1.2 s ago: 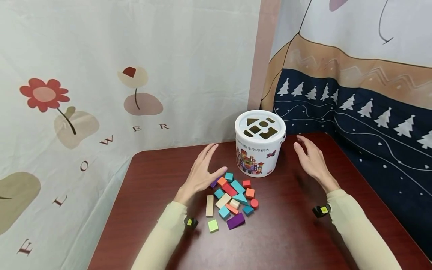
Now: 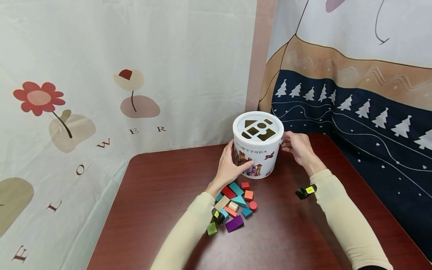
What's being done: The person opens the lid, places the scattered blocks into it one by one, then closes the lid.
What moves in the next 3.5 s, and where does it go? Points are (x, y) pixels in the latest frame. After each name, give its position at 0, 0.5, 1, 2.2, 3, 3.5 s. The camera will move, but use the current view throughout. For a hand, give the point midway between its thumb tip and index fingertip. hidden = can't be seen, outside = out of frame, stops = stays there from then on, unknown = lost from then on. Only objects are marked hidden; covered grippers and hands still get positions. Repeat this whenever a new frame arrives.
white toy bucket: (257, 152) (257, 153) (257, 152) (255, 152) (247, 145) (223, 139)
white shape-sorter lid: (258, 128) (258, 128) (258, 128) (256, 128) (248, 124) (225, 120)
left hand: (236, 150) (237, 148) (237, 148) (238, 148) (230, 143) (205, 142)
right hand: (278, 134) (276, 133) (279, 125) (260, 123) (259, 124) (241, 124)

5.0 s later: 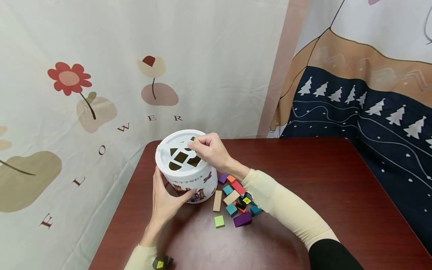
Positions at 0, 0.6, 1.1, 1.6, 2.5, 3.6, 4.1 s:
right hand: (191, 150) (184, 144) (197, 132) (203, 138) (207, 149) (186, 175) (182, 176)

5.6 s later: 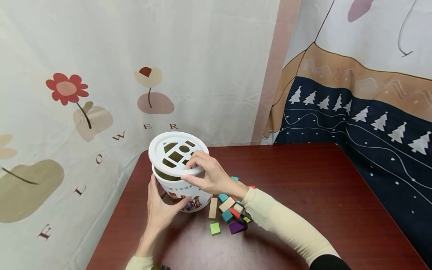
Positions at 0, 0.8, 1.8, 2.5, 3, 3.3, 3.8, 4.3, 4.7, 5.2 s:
white shape-sorter lid: (179, 154) (207, 141) (279, 153) (310, 163) (314, 164) stops
right hand: (180, 175) (209, 163) (273, 169) (302, 173) (304, 178) (304, 181) (299, 171) (291, 169) (269, 173) (251, 182)

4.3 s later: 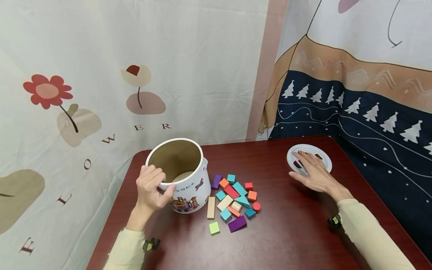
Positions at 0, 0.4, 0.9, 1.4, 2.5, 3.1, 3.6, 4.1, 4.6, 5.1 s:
small red cube block: (248, 186) (248, 186) (248, 186) (248, 186) (249, 173) (235, 153) (215, 142) (194, 144) (181, 151) hidden
right hand: (287, 164) (265, 169) (248, 180) (242, 187) (242, 176) (228, 155) (208, 143) (186, 145) (175, 153) (170, 158)

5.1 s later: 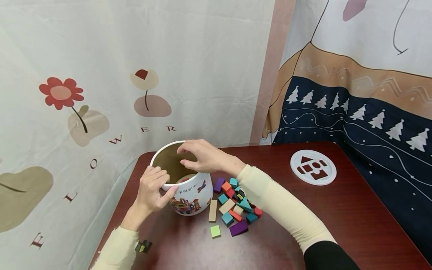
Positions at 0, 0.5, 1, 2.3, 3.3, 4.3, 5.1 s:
red cylinder block: (259, 212) (259, 212) (259, 212) (259, 212) (261, 214) (251, 172) (216, 140)
right hand: (174, 159) (176, 160) (204, 164) (250, 212) (253, 217) (244, 177) (208, 143)

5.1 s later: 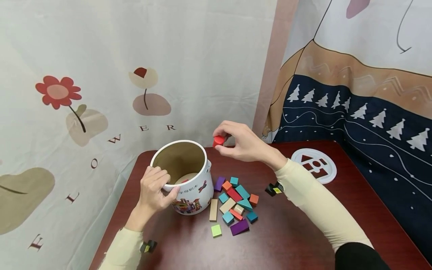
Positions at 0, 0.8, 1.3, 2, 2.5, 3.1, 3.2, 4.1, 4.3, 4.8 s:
red cylinder block: (219, 141) (180, 143) (176, 151) hidden hidden hidden hidden hidden hidden hidden
right hand: (210, 144) (172, 146) (167, 153) (161, 155) (167, 156) (211, 163) (218, 167) (245, 196) (244, 197) (245, 201)

